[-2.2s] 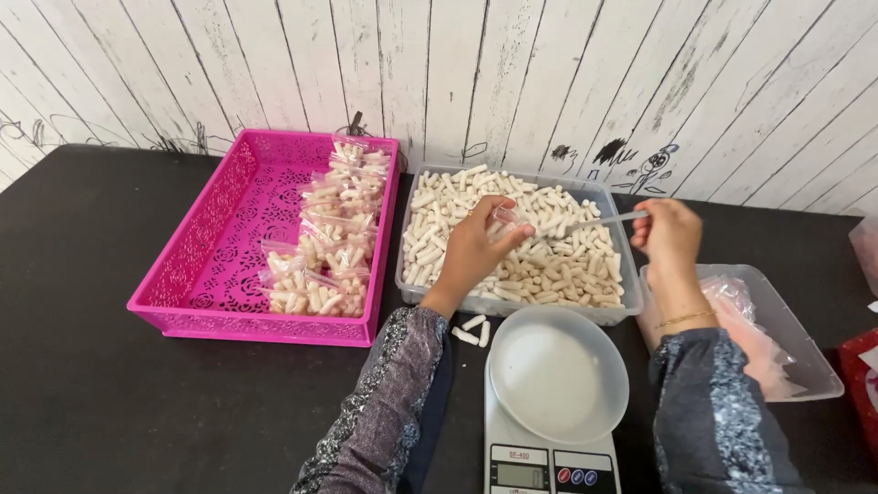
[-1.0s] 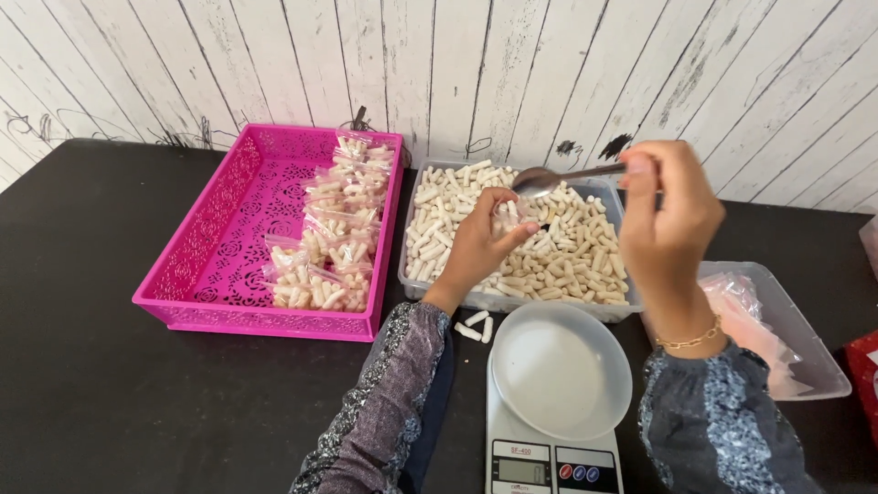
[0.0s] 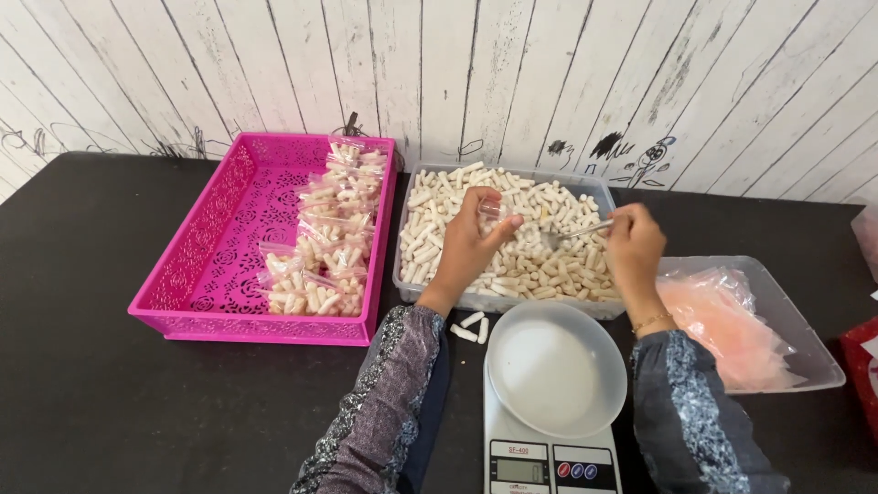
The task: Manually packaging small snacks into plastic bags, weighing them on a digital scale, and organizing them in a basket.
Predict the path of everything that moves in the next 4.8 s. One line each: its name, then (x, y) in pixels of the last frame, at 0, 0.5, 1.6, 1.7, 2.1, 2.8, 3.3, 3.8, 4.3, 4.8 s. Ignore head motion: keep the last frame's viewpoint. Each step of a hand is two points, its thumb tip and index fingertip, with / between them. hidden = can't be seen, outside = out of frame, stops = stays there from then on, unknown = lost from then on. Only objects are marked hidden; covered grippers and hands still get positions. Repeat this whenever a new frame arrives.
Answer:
metal spoon: (587, 229) (599, 230) (547, 199) (566, 190) (598, 228) (600, 208) (524, 196) (535, 204) (552, 197) (553, 196)
left hand: (530, 222)/(502, 201) (527, 222)/(499, 201) (534, 231)/(506, 203) (531, 234)/(504, 205) (522, 222)/(484, 200) (525, 229)/(499, 215) (532, 235)/(501, 209) (535, 231)/(502, 207) (531, 232)/(500, 209) (538, 233)/(509, 208)
right hand: (618, 214)/(610, 217) (648, 220)/(635, 222) (590, 181)/(577, 191) (631, 170)/(613, 179) (630, 204)/(625, 209) (661, 188)/(648, 194) (554, 163)/(542, 177) (577, 186)/(566, 189) (600, 190)/(588, 192) (622, 177)/(601, 187)

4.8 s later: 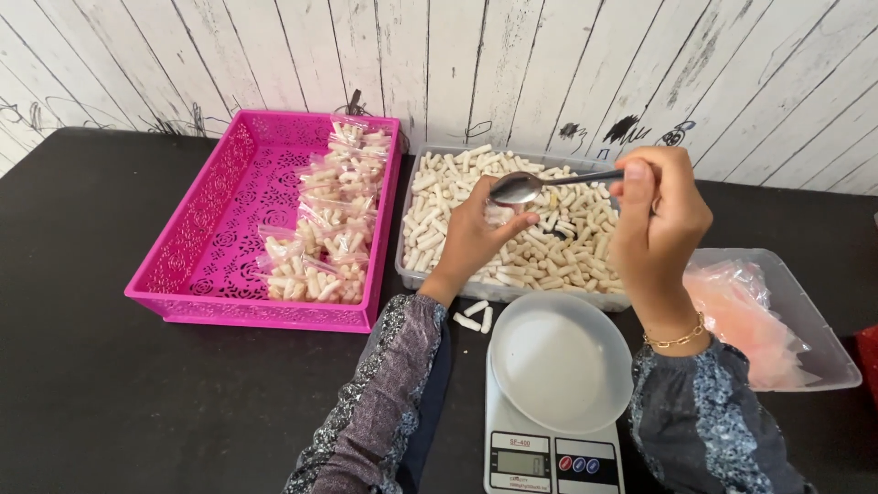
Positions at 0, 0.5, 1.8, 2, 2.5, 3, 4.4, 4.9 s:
metal spoon: (565, 180) (557, 193) (552, 215) (621, 201) (585, 263) hidden (564, 250) (564, 250)
small clear zip bag of white snacks: (503, 213) (498, 213) (502, 217) (496, 215) (493, 239) (566, 368) (543, 383) (539, 387)
left hand: (546, 218)/(516, 191) (543, 221)/(512, 194) (545, 226)/(515, 198) (537, 215)/(509, 199) (503, 192)/(520, 213) (577, 311)/(609, 268) (424, 298)/(445, 290) (489, 289)/(502, 280)
right hand: (642, 160)/(618, 171) (618, 173)/(595, 185) (589, 225)/(583, 216) (694, 208)/(675, 207) (592, 282)/(603, 280) (561, 343)/(563, 327) (600, 308)/(593, 302) (531, 340)/(532, 340)

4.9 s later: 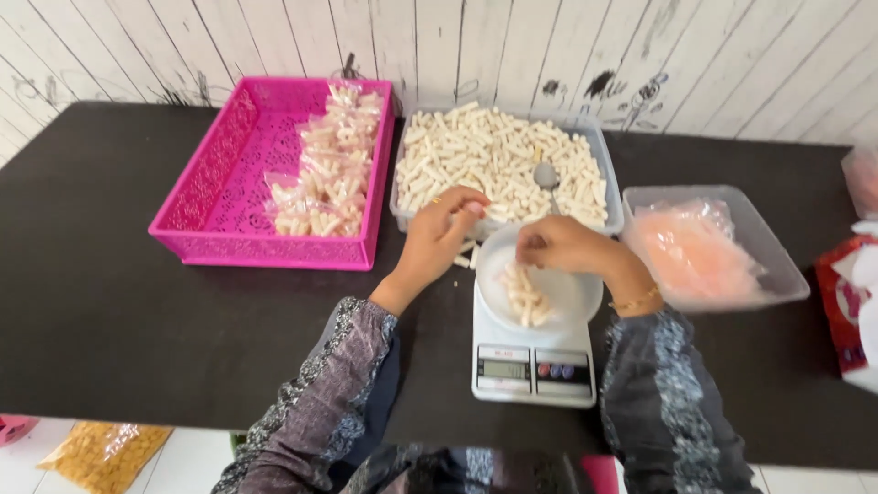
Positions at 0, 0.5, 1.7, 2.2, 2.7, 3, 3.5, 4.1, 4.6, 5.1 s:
small clear zip bag of white snacks: (524, 294) (537, 298) (530, 214) (534, 213) (528, 201) (529, 185) (520, 201) (525, 193) (524, 187) (520, 176)
left hand: (478, 207)/(490, 200) (495, 191)/(495, 194) (563, 193)/(560, 221) (558, 159)/(535, 236) (538, 147)/(555, 211) (523, 138)/(560, 195) (531, 149)/(535, 209) (546, 172)/(545, 167) (544, 170)/(544, 157) (526, 158)/(530, 145)
right hand: (517, 257)/(519, 260) (520, 275)/(518, 270) (569, 192)/(545, 183) (559, 202)/(551, 198) (546, 196)/(532, 188) (556, 184)/(543, 154) (534, 196)/(524, 185) (536, 184)/(551, 184) (545, 170)/(564, 177) (558, 161)/(560, 169)

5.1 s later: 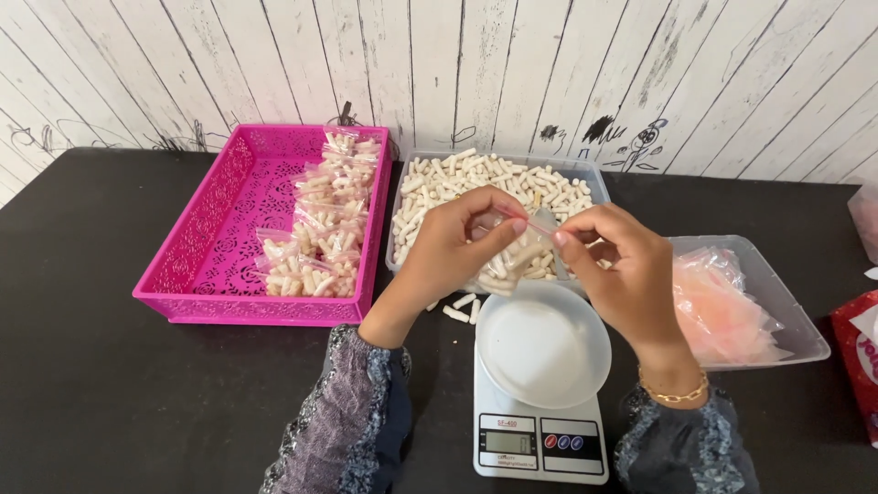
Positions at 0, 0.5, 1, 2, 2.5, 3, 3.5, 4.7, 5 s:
small clear zip bag of white snacks: (516, 254) (514, 256) (521, 269) (324, 186) (278, 133) (298, 154) (310, 151) stops
small clear zip bag: hidden hidden hidden hidden hidden hidden hidden (682, 270) (632, 213)
left hand: (523, 227)/(526, 213) (527, 232)/(531, 216) (537, 242)/(541, 232) (237, 166)/(250, 163) (269, 205)/(280, 214) (258, 198)/(270, 204) (257, 204)/(264, 209) (503, 171)/(512, 171) (535, 201)/(543, 184)
right hand: (557, 231)/(559, 239) (547, 241)/(551, 247) (540, 242)/(546, 246) (342, 181)/(347, 166) (288, 123)/(284, 120) (306, 139)/(312, 141) (466, 151)/(470, 141) (705, 265)/(680, 262) (674, 196)/(673, 191)

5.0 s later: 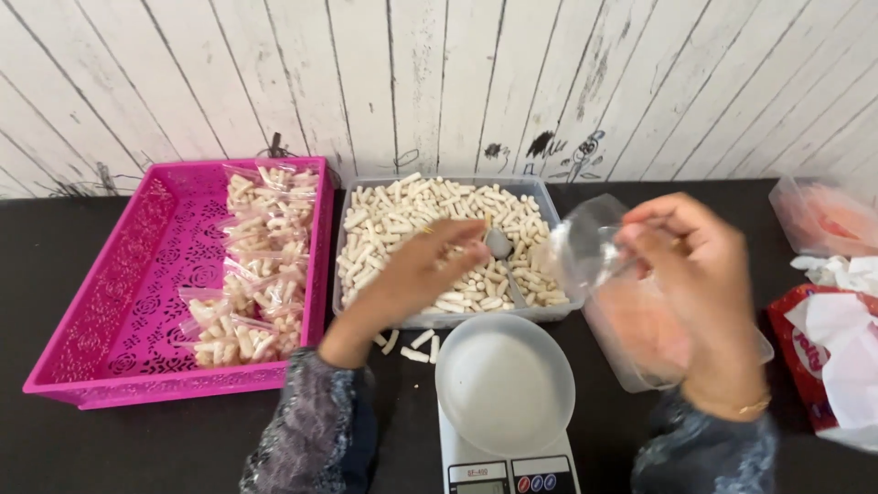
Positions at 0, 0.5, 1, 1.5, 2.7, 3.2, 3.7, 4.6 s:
metal spoon: (509, 270) (509, 270) (509, 270) (509, 270) (509, 270) (509, 270) (509, 270) (511, 244)
small clear zip bag: (587, 247) (522, 247) (505, 273) (502, 275) (504, 280) (500, 268) (465, 250) (451, 246)
left hand: (489, 249)/(495, 222) (506, 262)/(500, 252) (509, 264)/(516, 271) (503, 275)/(491, 272) (489, 264)/(476, 278) (524, 287)/(509, 231) (498, 264)/(469, 231) (487, 263)/(464, 234)
right hand: (627, 229)/(625, 223) (563, 234)/(568, 231) (510, 276)/(510, 267) (489, 285)/(492, 267) (512, 262)/(513, 256) (501, 268)/(499, 257) (511, 271)/(522, 278) (531, 230)/(521, 235)

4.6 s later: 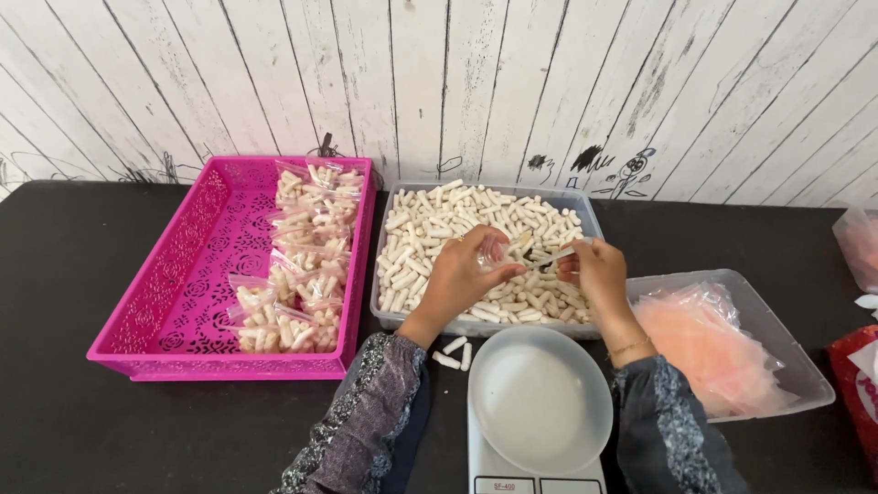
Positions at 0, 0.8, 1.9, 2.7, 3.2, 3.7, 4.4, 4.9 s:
metal spoon: (551, 258) (572, 211) (556, 213) (550, 249) (543, 204) (433, 229) (551, 258) (563, 234)
small clear zip bag: (492, 255) (488, 247) (472, 244) (476, 247) (481, 243) (485, 252) (473, 246) (473, 244)
left hand: (527, 275)/(506, 244) (526, 269)/(493, 236) (504, 245)/(479, 228) (505, 246)/(483, 230) (509, 255)/(485, 231) (520, 262)/(484, 225) (506, 246)/(473, 223) (504, 243)/(475, 222)
right hand: (574, 245)/(563, 250) (633, 188)/(619, 193) (654, 196)/(636, 194) (604, 234)/(593, 236) (624, 168)/(604, 171) (510, 194)/(501, 193) (584, 238)/(574, 242) (626, 212)/(613, 214)

